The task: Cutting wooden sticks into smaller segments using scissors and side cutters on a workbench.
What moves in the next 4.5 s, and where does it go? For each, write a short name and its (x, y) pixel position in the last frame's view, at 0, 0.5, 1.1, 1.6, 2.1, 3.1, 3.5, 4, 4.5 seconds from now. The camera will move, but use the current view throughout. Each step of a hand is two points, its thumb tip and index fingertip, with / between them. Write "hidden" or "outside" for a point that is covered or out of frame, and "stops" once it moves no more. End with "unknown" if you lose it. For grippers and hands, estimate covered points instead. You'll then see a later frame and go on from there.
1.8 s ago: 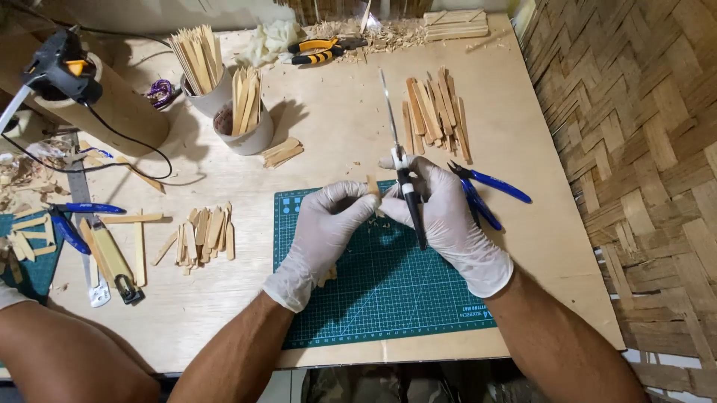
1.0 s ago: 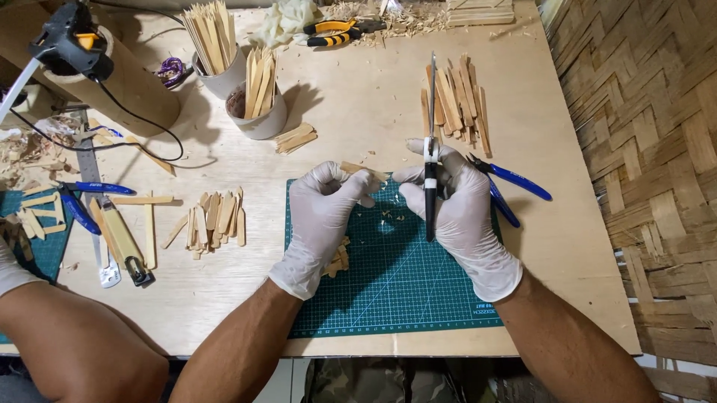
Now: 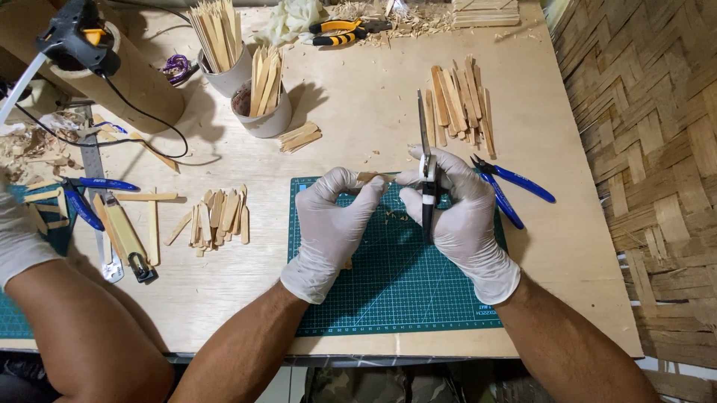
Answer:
black and white scissors: (427, 168) (432, 174) (449, 164) (433, 176) (445, 161) (429, 198) (433, 190) (436, 181) (411, 206)
short wooden stick: (373, 177) (374, 178) (368, 173) (380, 180) (387, 182) (372, 182) (377, 184) stops
left hand: (384, 178)/(374, 186) (384, 180)/(375, 187) (380, 175)/(375, 184) (389, 182)/(379, 190) (401, 186)/(392, 191) (384, 181)/(377, 198) (393, 186)/(386, 194) (393, 185)/(388, 191) (396, 191)/(388, 195)
right hand: (400, 193)/(410, 150) (401, 192)/(414, 152) (410, 180)/(428, 139) (405, 188)/(423, 144) (412, 179)/(428, 141) (402, 202)/(413, 158) (403, 198)/(410, 152) (410, 195)/(416, 146) (397, 196)/(401, 159)

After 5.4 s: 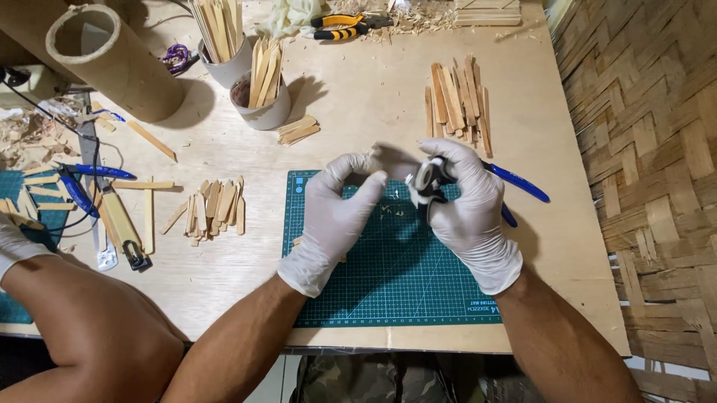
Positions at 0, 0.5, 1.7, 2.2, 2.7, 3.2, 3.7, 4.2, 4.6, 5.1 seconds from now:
black and white scissors: (425, 179) (467, 148) (440, 133) (447, 135) (455, 127) (437, 137) (445, 137) (452, 121) (445, 124) (440, 129)
short wooden stick: (403, 180) (420, 182) (410, 205) (405, 183) (384, 174) (401, 179) hidden hidden hidden hidden
left hand: (384, 175)/(382, 170) (427, 203)/(420, 189) (418, 198)/(413, 184) (410, 183)/(403, 168) (379, 183)/(383, 179) (396, 193)/(398, 181) (400, 192)/(403, 180) (289, 137)/(292, 131) (278, 144)/(279, 118) (302, 143)/(304, 124)
right hand: (414, 175)/(425, 141) (432, 156)/(458, 124) (413, 173)/(429, 141) (408, 181)/(420, 149) (417, 166)/(434, 142) (406, 177)/(420, 137) (407, 174)/(427, 133) (432, 153)/(446, 126) (428, 158)/(445, 128) (425, 158)/(440, 130)

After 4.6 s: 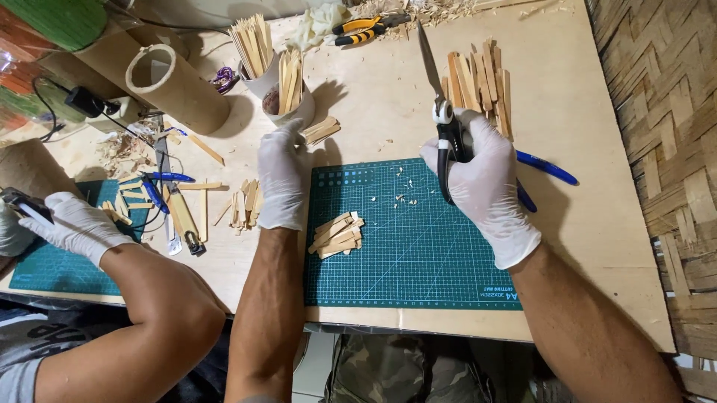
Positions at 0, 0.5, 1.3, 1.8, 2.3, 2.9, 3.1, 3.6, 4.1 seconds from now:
black and white scissors: (443, 113) (438, 118) (432, 126) (428, 129) (422, 133) (419, 134) (420, 134) (433, 122) (417, 138)
short wooden stick: hidden hidden hidden hidden hidden (335, 234) (334, 234) (354, 191) hidden
left hand: (306, 145)/(305, 121) (327, 143)/(326, 125) (342, 214)/(348, 204) (333, 237)/(337, 227) (336, 218)/(345, 211) (352, 224)/(358, 217) (354, 225)/(355, 217) (356, 206)/(364, 173) (398, 183)/(403, 137)
right hand: (429, 147)/(443, 116) (425, 147)/(437, 119) (419, 150)/(430, 123) (417, 150)/(427, 125) (413, 157)/(422, 130) (411, 159)/(422, 133) (415, 159)/(424, 133) (410, 165)/(419, 134) (403, 171)/(409, 144)

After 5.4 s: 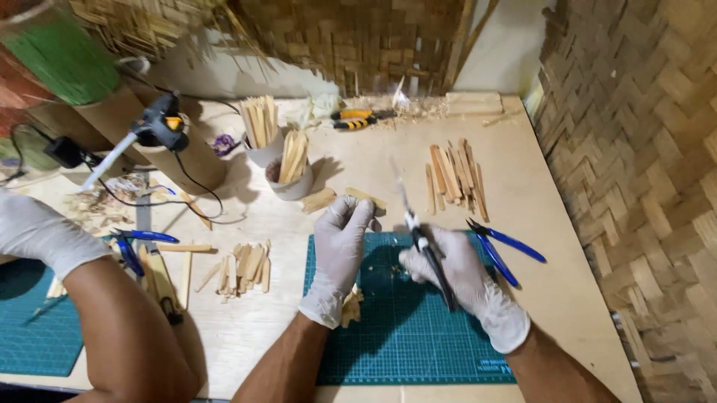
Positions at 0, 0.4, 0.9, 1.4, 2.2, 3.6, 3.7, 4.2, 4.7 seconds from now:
black and white scissors: (416, 229) (402, 241) (401, 242) (400, 242) (399, 243) (411, 227) (426, 215) (443, 204) (429, 208)
short wooden stick: (365, 198) (360, 196) (362, 199) (365, 202) (364, 202) (355, 194) (370, 202) (411, 228) (401, 231)
left hand: (374, 200)/(379, 207) (369, 200)/(371, 209) (369, 200)/(373, 212) (373, 200)/(378, 213) (373, 202)/(379, 213) (366, 195)/(363, 202) (380, 206)/(375, 213) (416, 231)/(412, 234) (403, 222)/(411, 226)
right hand: (395, 258)/(401, 249) (387, 274)/(385, 247) (390, 278)/(385, 248) (388, 278)/(386, 250) (387, 275)/(386, 254) (396, 261)/(396, 249) (401, 248)/(402, 226) (414, 240)/(418, 211) (407, 243)/(410, 221)

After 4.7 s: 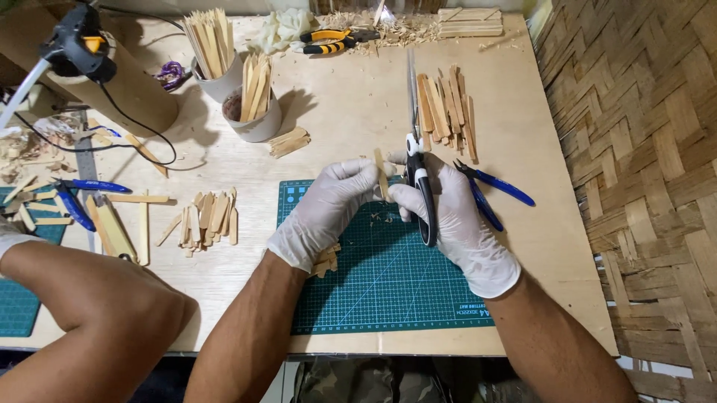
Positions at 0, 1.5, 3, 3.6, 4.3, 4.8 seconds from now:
black and white scissors: (414, 148) (374, 204) (365, 220) stops
short wooden stick: (382, 175) (303, 131) (319, 157) (315, 157) (318, 159) (322, 157)
left hand: (385, 165)/(393, 169) (302, 135)/(321, 133) (348, 166)/(325, 182) (346, 167)/(323, 184) (352, 167)/(325, 186) (352, 168)/(331, 187)
right hand: (389, 189)/(392, 163) (380, 251)/(363, 234) (372, 271)/(379, 255) (368, 265)/(386, 250) (368, 266)/(391, 256) (369, 264)/(392, 257)

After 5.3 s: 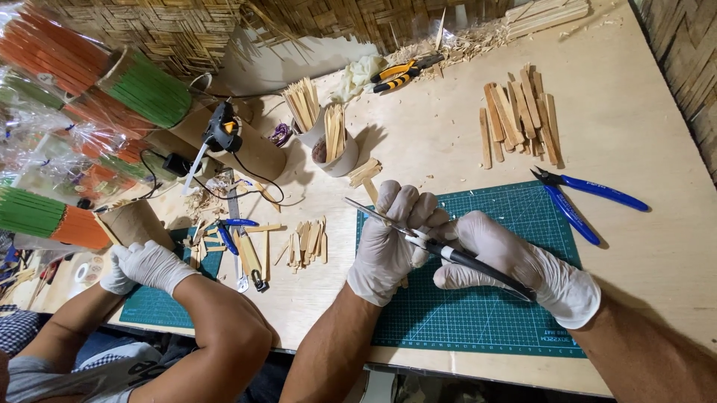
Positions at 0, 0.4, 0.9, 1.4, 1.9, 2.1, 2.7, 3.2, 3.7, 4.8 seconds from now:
black and white scissors: (418, 238) (417, 239) (420, 245) (500, 152) (502, 151) (502, 149) (497, 153) (483, 184) (466, 198) (488, 181)
short wooden stick: (371, 191) (370, 192) (372, 190) (431, 186) (439, 189) (440, 191) (431, 193) (426, 198) (422, 213) (447, 194)
left hand: (397, 198)/(382, 215) (397, 198)/(380, 215) (384, 191)/(380, 207) (430, 187)/(433, 198) (438, 190)/(441, 201) (438, 191)/(443, 199) (440, 192)/(445, 194) (442, 196)/(442, 199) (451, 202)/(447, 202) (449, 202)/(456, 190)
right hand: (422, 284)/(454, 276) (424, 285)/(454, 274) (429, 296)/(423, 289) (450, 197)/(468, 157) (451, 195)/(463, 166) (459, 194)/(464, 167) (451, 195)/(463, 156) (452, 198)/(465, 169) (462, 190)/(469, 159) (475, 186)/(488, 145)

